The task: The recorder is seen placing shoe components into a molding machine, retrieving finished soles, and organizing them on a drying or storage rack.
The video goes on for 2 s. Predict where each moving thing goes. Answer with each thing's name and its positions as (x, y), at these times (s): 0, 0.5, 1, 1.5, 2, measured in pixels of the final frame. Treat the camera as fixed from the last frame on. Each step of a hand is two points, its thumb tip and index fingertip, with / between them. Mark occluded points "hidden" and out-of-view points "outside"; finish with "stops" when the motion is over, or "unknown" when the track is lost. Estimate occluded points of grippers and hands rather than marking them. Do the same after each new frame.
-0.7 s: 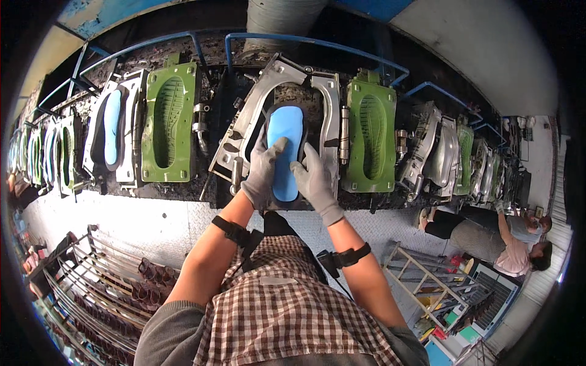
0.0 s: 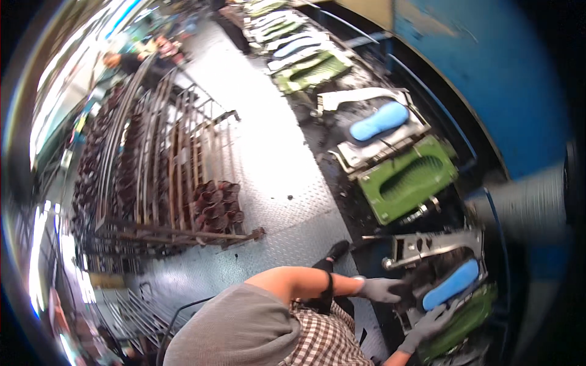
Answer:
bunch of brown sandal uppers: hidden (225, 190) (225, 190) (224, 190) (239, 182)
left hand: (398, 301)/(406, 282) (233, 250)/(230, 250) (247, 230)/(248, 233) (241, 224)/(242, 226) (252, 221)/(253, 222)
right hand: (444, 306)/(456, 300) (298, 244)/(293, 233) (267, 209)/(266, 202) (228, 203)/(228, 195) (250, 192)/(254, 192)

